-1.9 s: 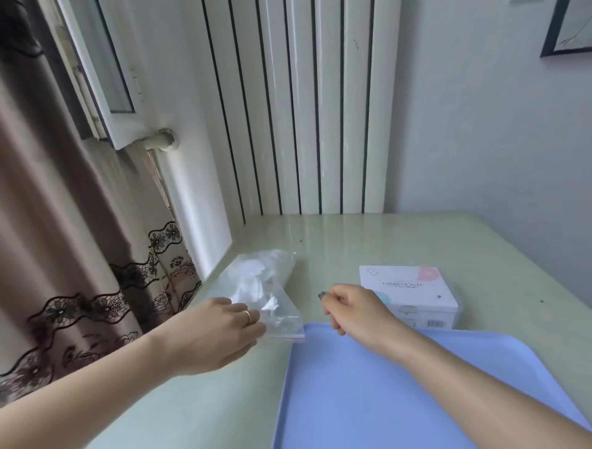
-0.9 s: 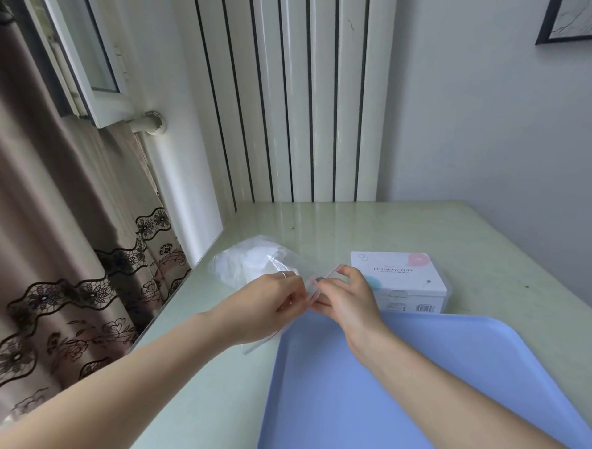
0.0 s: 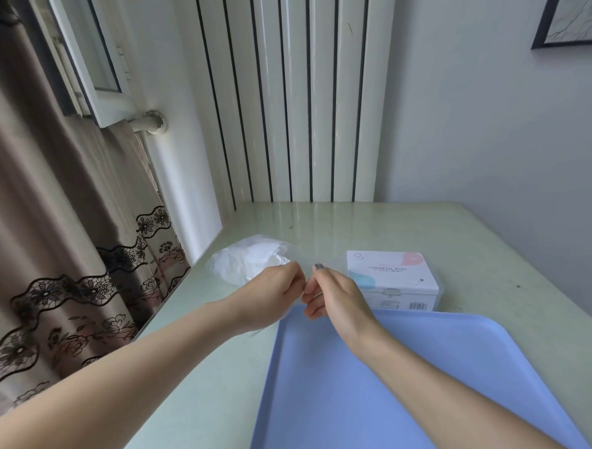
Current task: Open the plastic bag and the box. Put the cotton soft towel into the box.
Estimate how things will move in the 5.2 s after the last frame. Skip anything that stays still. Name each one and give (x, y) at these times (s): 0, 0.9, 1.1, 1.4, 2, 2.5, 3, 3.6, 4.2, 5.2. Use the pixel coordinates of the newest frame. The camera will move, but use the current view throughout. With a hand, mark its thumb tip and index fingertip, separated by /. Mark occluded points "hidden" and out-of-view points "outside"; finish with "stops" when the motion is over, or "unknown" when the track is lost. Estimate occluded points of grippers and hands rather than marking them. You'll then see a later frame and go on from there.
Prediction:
clear zip bag of cotton pads: (257, 264) (252, 255) (251, 254) (248, 254) (269, 260) (280, 272) (315, 267) (315, 267) (315, 267) (274, 287)
clear plastic box with lid: (393, 280) (393, 280) (393, 280) (393, 280) (393, 280) (393, 280) (393, 280) (397, 276) (401, 270) (398, 279)
left hand: (296, 278)/(295, 292) (295, 259)/(292, 272) (294, 259)/(290, 272) (292, 259)/(288, 270) (259, 206)/(252, 216) (271, 227)/(270, 227) (379, 281)/(373, 254) (383, 284)/(376, 255) (356, 213)/(336, 212) (291, 268)/(299, 244)
right hand: (317, 269)/(308, 295) (304, 276)/(311, 279) (306, 271)/(301, 285) (310, 269)/(311, 289) (329, 289)/(339, 305) (335, 295)/(351, 306) (428, 274)/(440, 254) (441, 287)/(431, 302) (440, 289)/(448, 307) (294, 302)/(287, 294)

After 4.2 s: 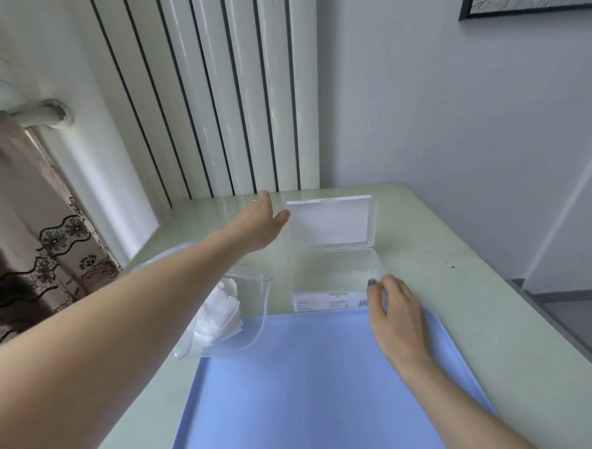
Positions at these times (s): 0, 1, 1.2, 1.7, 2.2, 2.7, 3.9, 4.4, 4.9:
clear zip bag of cotton pads: (217, 310) (178, 316) (178, 314) (188, 306) (179, 273) stops
clear plastic box with lid: (335, 268) (324, 282) stops
stack of white cotton pads: hidden hidden (208, 321) (203, 304) (289, 247) (298, 247) (294, 237) (297, 237) (311, 242)
left hand: (285, 209)/(266, 210) (204, 286)/(216, 254) (204, 275)/(208, 261) (199, 260)/(201, 257) (287, 274)/(270, 231) (299, 268)/(291, 246) (302, 256)/(277, 242) (315, 252)/(287, 228) (299, 265)/(275, 246)
right hand: (374, 284)/(383, 303) (211, 325)/(205, 316) (189, 337)/(207, 313) (215, 307)/(211, 298) (291, 241)/(283, 243) (290, 247)/(290, 250) (296, 218)/(278, 239) (293, 229)/(274, 237) (312, 241)/(315, 238)

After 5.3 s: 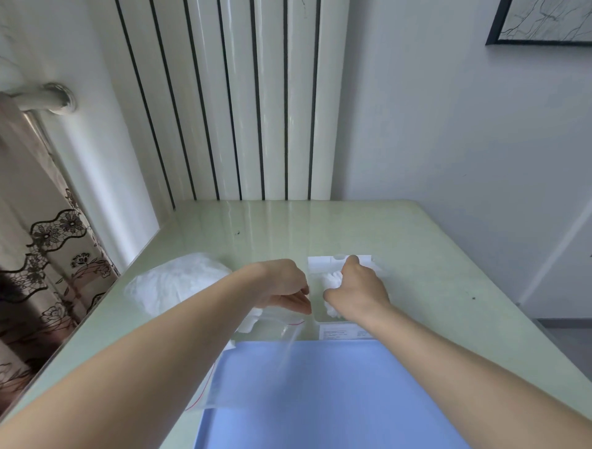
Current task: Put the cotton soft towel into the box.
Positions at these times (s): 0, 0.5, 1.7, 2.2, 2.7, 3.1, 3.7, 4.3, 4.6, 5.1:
clear zip bag of cotton pads: (190, 287) (190, 287) (190, 287) (190, 287) (204, 307) (203, 306) (208, 305) (205, 309) (204, 291) (204, 291)
stack of white cotton pads: (333, 289) (321, 295) stops
stack of white cotton pads: hidden hidden hidden hidden hidden (217, 305) (226, 299) (236, 342) (297, 317) (301, 294)
left hand: (297, 287)/(305, 297) (307, 275)/(306, 286) (299, 250)/(294, 267) (171, 269)/(183, 252) (171, 279)/(165, 283) (179, 287)/(169, 281) (185, 288)/(177, 280) (164, 293)/(165, 278) (232, 256)/(224, 243) (300, 291)/(287, 258)
right hand: (336, 292)/(347, 271) (329, 280)/(319, 288) (333, 264)/(328, 275) (246, 367)/(234, 365) (216, 310)/(214, 281) (212, 304)/(217, 297) (223, 301)/(224, 298) (237, 336)/(229, 309) (299, 316)/(290, 284) (316, 281)/(303, 276)

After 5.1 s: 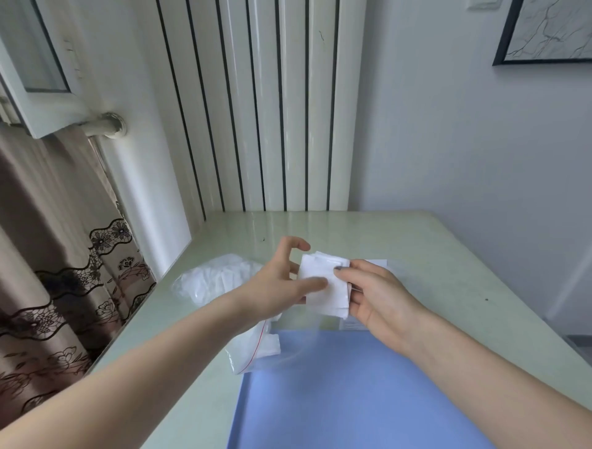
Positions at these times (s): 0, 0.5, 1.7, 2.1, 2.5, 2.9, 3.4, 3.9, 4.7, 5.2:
stack of white cotton pads: (325, 283) (324, 282) (332, 271) (384, 266) (359, 286) (348, 289) (348, 290) (352, 282) (355, 290) (355, 290)
left hand: (324, 280)/(312, 253) (298, 268)/(311, 264) (324, 266)/(318, 258) (337, 257)/(324, 257) (326, 277)/(330, 284) (326, 280)/(330, 283) (331, 281)/(330, 282) (356, 292)/(350, 265) (352, 281)/(345, 260) (243, 267)/(236, 272)
right hand: (337, 273)/(326, 269) (333, 298)/(328, 293) (341, 265)/(333, 268) (390, 264)/(389, 262) (369, 282)/(368, 273) (354, 279)/(347, 283) (349, 260)/(334, 279) (359, 257)/(339, 280) (365, 252)/(355, 283) (305, 324)/(296, 326)

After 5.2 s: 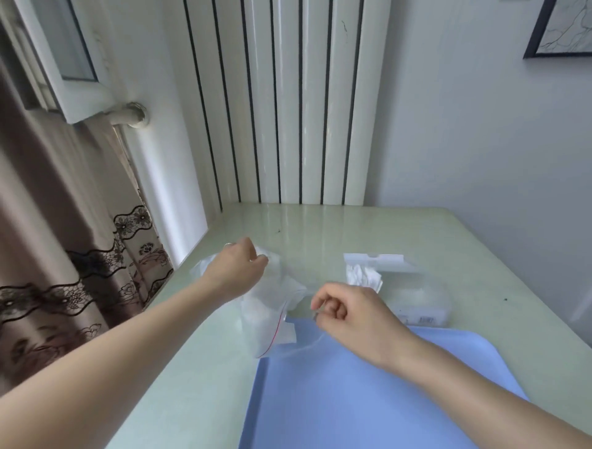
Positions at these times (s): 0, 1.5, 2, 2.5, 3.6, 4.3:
clear zip bag of cotton pads: (261, 304) (250, 296) (250, 292) (261, 287) stops
stack of white cotton pads: hidden (272, 300) (270, 302) (335, 308) (349, 263) (357, 265)
left hand: (260, 255)/(253, 260) (242, 277)/(232, 281) (243, 277)/(231, 279) (284, 246)/(272, 242) (341, 237)/(344, 246) (378, 261)/(369, 249)
right hand: (321, 312)/(313, 313) (279, 311)/(270, 313) (274, 308)/(278, 304) (345, 312)/(332, 291) (353, 266)/(342, 259) (366, 261)/(350, 263)

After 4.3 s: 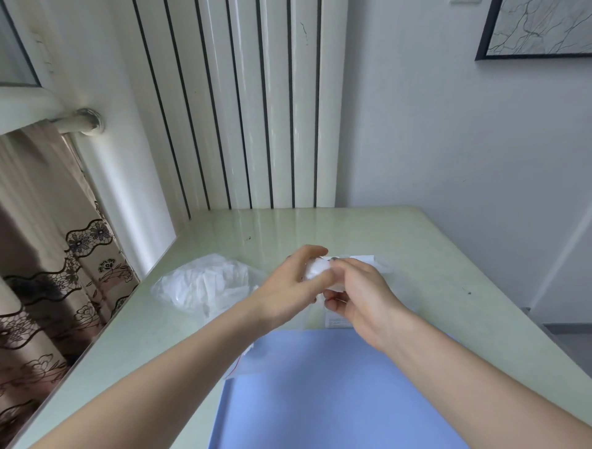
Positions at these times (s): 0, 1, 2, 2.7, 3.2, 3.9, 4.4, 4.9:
clear zip bag of cotton pads: (220, 296) (220, 296) (220, 296) (220, 296) (220, 296) (192, 305) (187, 305) (178, 317)
stack of white cotton pads: (321, 273) (342, 272) (339, 287) (340, 287) (339, 289) (338, 291) (338, 291) hidden
stack of white cotton pads: hidden hidden hidden hidden hidden hidden (232, 317) (294, 292)
left hand: (341, 267)/(334, 254) (350, 289)/(345, 261) (329, 303)/(318, 274) (330, 303)/(321, 272) (249, 257)/(239, 236) (202, 287)/(187, 290) (196, 287)/(193, 293) (240, 249)/(230, 230)
right hand: (331, 267)/(316, 270) (335, 277)/(325, 271) (346, 282)/(346, 286) (342, 257)/(330, 276) (332, 285)/(316, 284) (216, 335)/(211, 318) (234, 315)/(228, 306) (301, 289)/(294, 290)

